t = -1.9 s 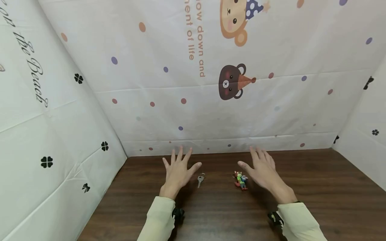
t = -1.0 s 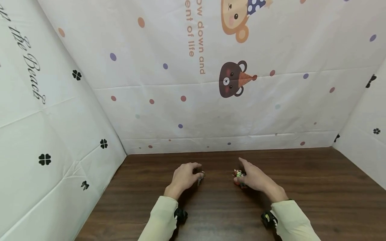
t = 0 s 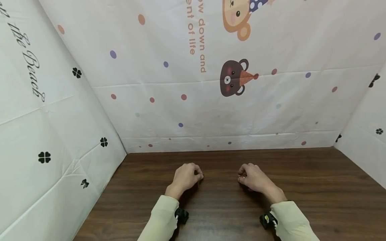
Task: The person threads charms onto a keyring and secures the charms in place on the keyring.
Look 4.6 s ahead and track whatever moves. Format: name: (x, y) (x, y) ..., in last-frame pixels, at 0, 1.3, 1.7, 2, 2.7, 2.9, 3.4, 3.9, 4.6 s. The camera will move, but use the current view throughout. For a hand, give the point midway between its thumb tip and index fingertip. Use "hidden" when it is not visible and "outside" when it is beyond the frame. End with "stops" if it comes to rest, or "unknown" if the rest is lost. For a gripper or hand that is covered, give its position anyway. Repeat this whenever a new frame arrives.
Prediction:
silver key on a small ring: hidden hidden hidden hidden (209, 172) (210, 168) (219, 166) (222, 167) (222, 170)
colorful fox and rabbit charm: (242, 178) (258, 186) (258, 186) (258, 186) (244, 182) (230, 176) (227, 176) stops
left hand: (204, 179) (204, 178) (204, 178) (204, 177) (211, 167) (213, 164) (219, 163) (223, 163) (225, 162)
right hand: (241, 179) (248, 173) (247, 173) (247, 170) (242, 168) (237, 166) (230, 164) (227, 162) (228, 161)

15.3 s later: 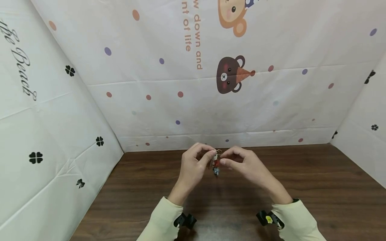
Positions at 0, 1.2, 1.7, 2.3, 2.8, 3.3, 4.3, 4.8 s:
silver key on a small ring: (215, 159) (207, 156) (207, 158) (202, 161) (205, 162) (207, 161) (208, 170) (208, 176)
colorful fox and rabbit charm: (217, 168) (209, 167) (216, 168) (226, 159) (230, 156) (231, 161) (230, 174) (230, 179)
left hand: (218, 154) (212, 150) (213, 151) (210, 153) (211, 156) (209, 157) (209, 166) (208, 172)
right hand: (222, 161) (218, 166) (221, 168) (232, 157) (236, 155) (236, 158) (236, 171) (235, 175)

